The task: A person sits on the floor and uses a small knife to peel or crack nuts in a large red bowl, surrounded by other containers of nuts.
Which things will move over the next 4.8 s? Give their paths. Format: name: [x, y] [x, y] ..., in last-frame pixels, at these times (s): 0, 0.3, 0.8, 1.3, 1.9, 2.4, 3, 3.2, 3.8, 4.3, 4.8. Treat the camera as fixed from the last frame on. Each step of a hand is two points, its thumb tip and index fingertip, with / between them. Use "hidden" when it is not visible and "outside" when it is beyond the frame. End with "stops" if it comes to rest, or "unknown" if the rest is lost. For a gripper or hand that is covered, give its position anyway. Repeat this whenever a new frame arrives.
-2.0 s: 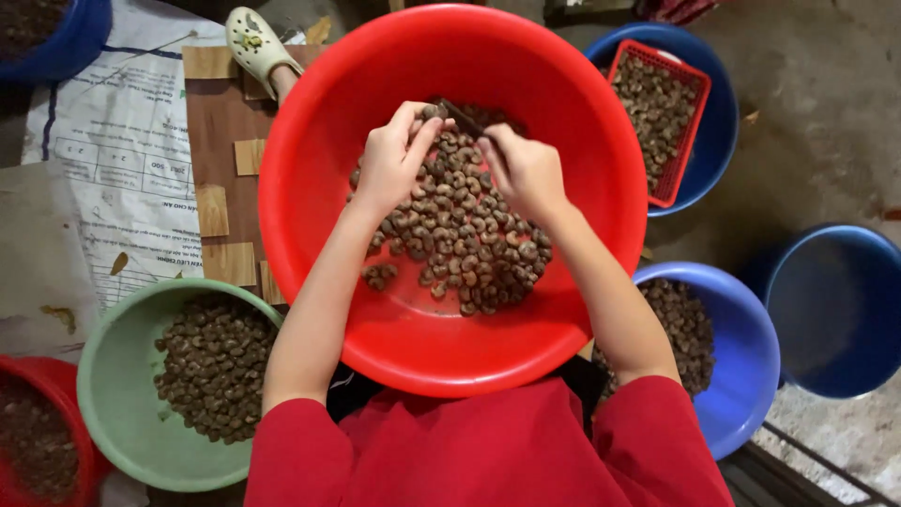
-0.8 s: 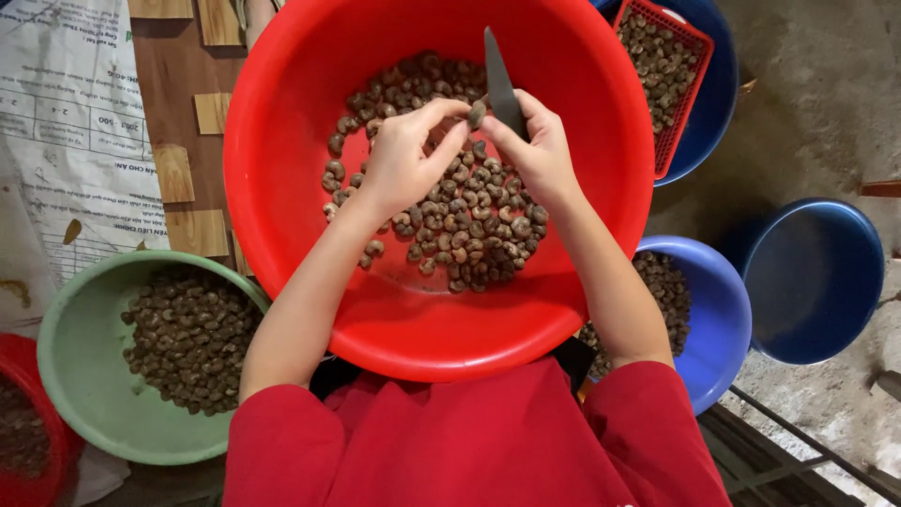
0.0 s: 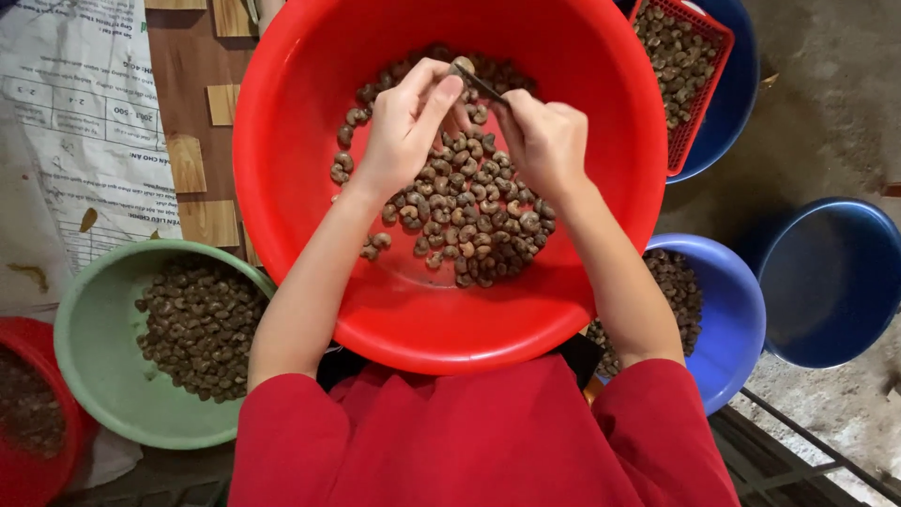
small dark knife: [483, 87] [519, 58] [747, 38] [608, 39] [518, 79] [524, 66] [521, 63] [513, 71] [514, 77] [529, 90] [513, 80]
brown cashew nut: [462, 68] [492, 103] hidden hidden hidden hidden hidden hidden hidden hidden hidden
brown cashew nut: hidden hidden hidden hidden [493, 85] [499, 89] [478, 65] [477, 87] [477, 93] [499, 121] [468, 79]
left hand: [452, 81]/[466, 81] [486, 119]/[484, 104] [432, 122]/[448, 89] [441, 126]/[443, 113] [486, 88]/[476, 57] [496, 96]/[491, 83] [475, 84]/[486, 74] [472, 95]/[480, 75] [472, 111]/[480, 106] [494, 137]/[501, 111] [474, 99]/[467, 76]
right hand: [502, 96]/[506, 97] [508, 90]/[507, 81] [708, 25]/[741, 20] [586, 49]/[603, 44] [496, 99]/[504, 84] [504, 89]/[505, 91] [522, 91]/[533, 99] [531, 91]/[539, 97] [519, 97]/[526, 109] [508, 108]/[507, 114] [521, 101]/[526, 111]

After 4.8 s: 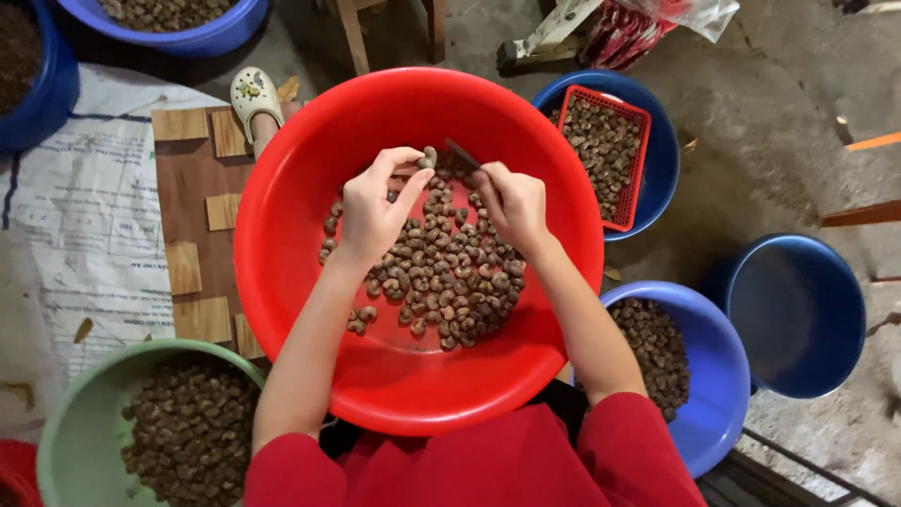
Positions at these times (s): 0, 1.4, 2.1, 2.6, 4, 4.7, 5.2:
small dark knife: [466, 158] [628, 122] [474, 155] [455, 157] [452, 175] [519, 143] [622, 112]
brown cashew nut: hidden hidden [454, 184] [428, 165] [424, 172] hidden hidden
left hand: [434, 172]/[427, 156] [434, 208]/[440, 189] [461, 202]/[457, 184] [432, 181]/[435, 174] [424, 182]/[424, 167] [455, 204]/[453, 183] [480, 201]/[488, 183]
right hand: [474, 172]/[480, 180] [601, 113]/[610, 115] [459, 171]/[461, 171] [464, 175]/[471, 178] [459, 188]/[461, 188] [498, 164]/[507, 160] [588, 112]/[605, 113]

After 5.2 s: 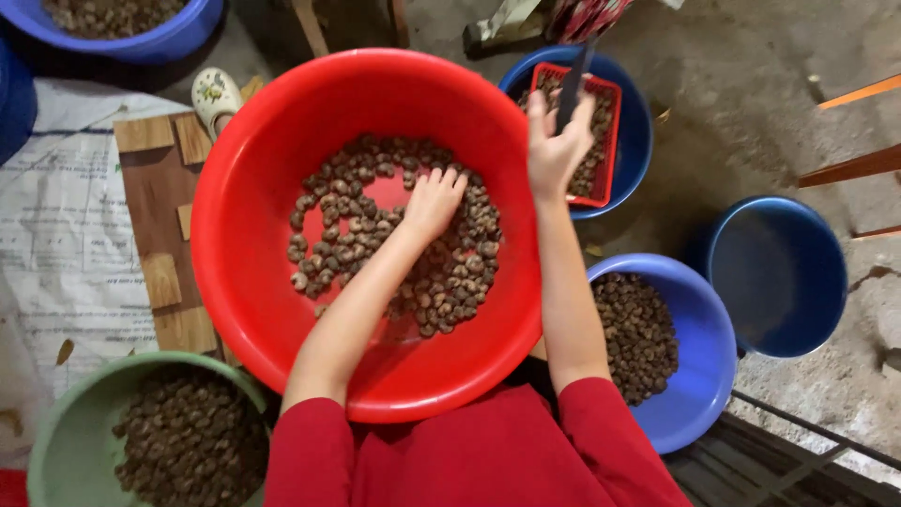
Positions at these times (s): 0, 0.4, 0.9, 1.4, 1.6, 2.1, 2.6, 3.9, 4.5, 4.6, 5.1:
small dark knife: [570, 92] [511, 104] [408, 144] [410, 151] [412, 158] [421, 139] [425, 141] [429, 144] [409, 147] [409, 157] [507, 106]
brown cashew nut: hidden hidden [385, 143] [383, 147] [381, 149] [390, 152] [406, 170] [410, 170] [382, 154] [383, 153] hidden
left hand: [451, 194]/[457, 175] [457, 193]/[450, 189] [374, 143]/[392, 152] [377, 157]/[390, 159] [376, 159]/[391, 158] [389, 165]/[395, 162] [408, 187]/[406, 161] [400, 186]/[405, 178] [386, 168]/[391, 160] [386, 166]/[389, 158] [435, 194]/[421, 172]
right hand: [537, 95]/[554, 95] [499, 118]/[506, 114] [424, 164]/[422, 157] [422, 165]/[422, 156] [424, 165]/[427, 161] [423, 154]/[432, 163] [417, 161]/[417, 169] [417, 162]/[413, 162] [419, 163]/[428, 166] [419, 168]/[425, 166] [477, 122]/[489, 109]

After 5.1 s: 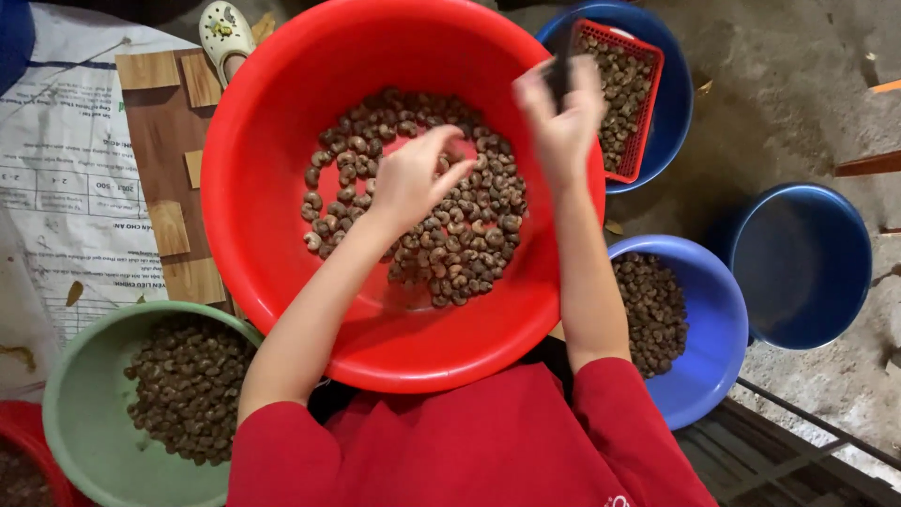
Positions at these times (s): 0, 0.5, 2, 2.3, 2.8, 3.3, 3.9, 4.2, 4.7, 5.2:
small dark knife: [562, 68] [582, 52] [470, 93] [476, 105] [465, 124] [466, 109] [467, 105] [495, 91] [684, 65] [622, 52]
brown cashew nut: hidden hidden [440, 105] [450, 138] [427, 106] [447, 141] [433, 114] [452, 121] hidden hidden
left hand: [468, 163]/[454, 136] [478, 162]/[471, 153] [433, 119]/[441, 119] [453, 153]/[447, 134] [424, 118]/[423, 103] [448, 154]/[449, 134] [430, 127]/[438, 127] [448, 135]/[453, 132] [481, 198]/[496, 194] [458, 210]/[463, 208]
right hand: [525, 85]/[540, 70] [551, 63]/[576, 51] [474, 116]/[475, 126] [459, 128]/[463, 140] [470, 125]/[481, 133] [462, 134]/[456, 139] [469, 123]/[473, 127] [482, 117]/[478, 113] [649, 53]/[665, 55] [597, 55]/[600, 59]

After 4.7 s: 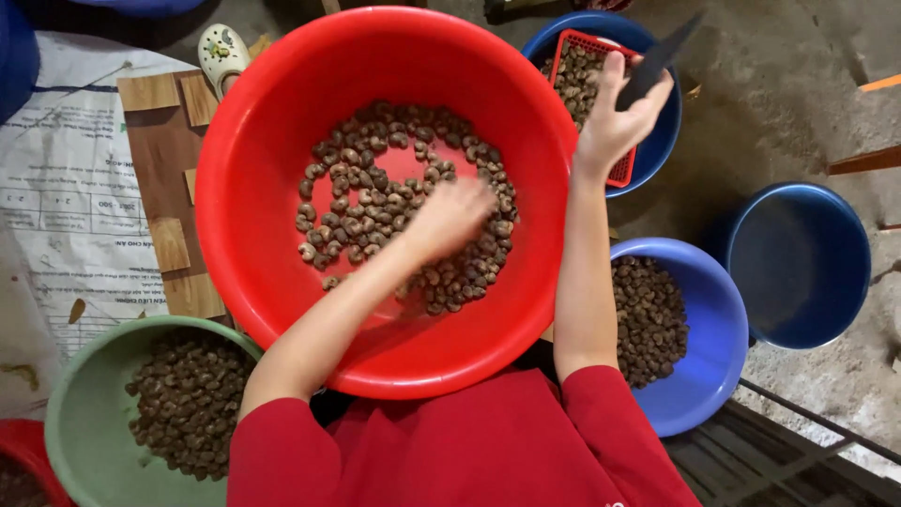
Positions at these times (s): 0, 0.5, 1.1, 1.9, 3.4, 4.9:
small dark knife: [652, 68] [592, 57] [445, 120] [448, 110] stops
brown cashew nut: hidden hidden [408, 130] [433, 138] [430, 146] [413, 132]
left hand: [468, 203]/[483, 199] [448, 216]/[453, 213] [405, 142]/[411, 105] [430, 153]/[440, 137] [436, 159]/[435, 135] [422, 145]/[426, 140]
right hand: [617, 57]/[635, 58] [568, 60]/[572, 64] [428, 144]/[433, 123] [441, 131]/[434, 127] [437, 134]/[438, 141] [450, 137]/[440, 143]

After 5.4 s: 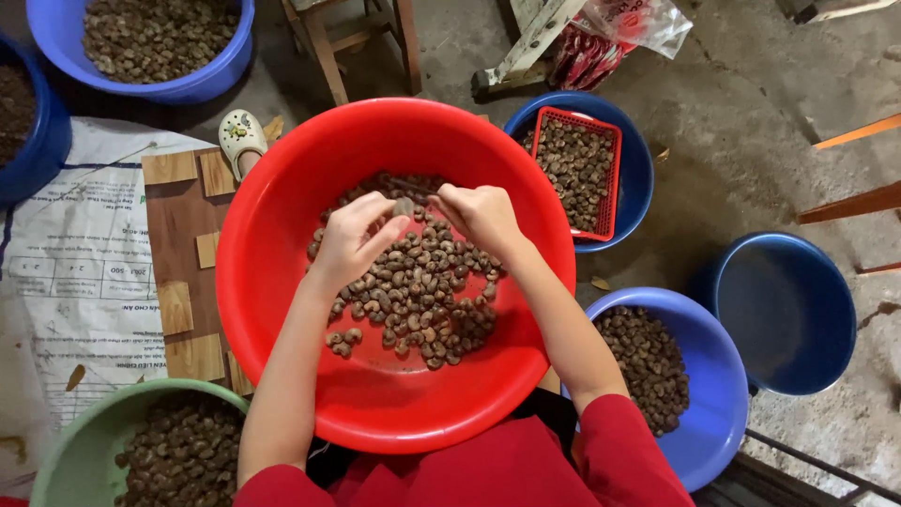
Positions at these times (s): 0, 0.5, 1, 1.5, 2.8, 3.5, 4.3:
small dark knife: [425, 194] [530, 152] [573, 127] [431, 191] [417, 197] [437, 186] [433, 193]
brown cashew nut: hidden hidden hidden [416, 219] [398, 191] [421, 205] [417, 215]
left hand: [408, 215]/[406, 216] [443, 242]/[434, 225] [445, 278]/[445, 277] [431, 235]/[421, 207] [394, 200]/[408, 210] [418, 215]/[420, 206] [421, 223]/[417, 209]
right hand: [434, 196]/[446, 206] [499, 153]/[511, 152] [546, 132]/[556, 138] [421, 212]/[425, 204] [432, 204]/[441, 210] [427, 202]/[430, 210] [429, 208]/[430, 210]

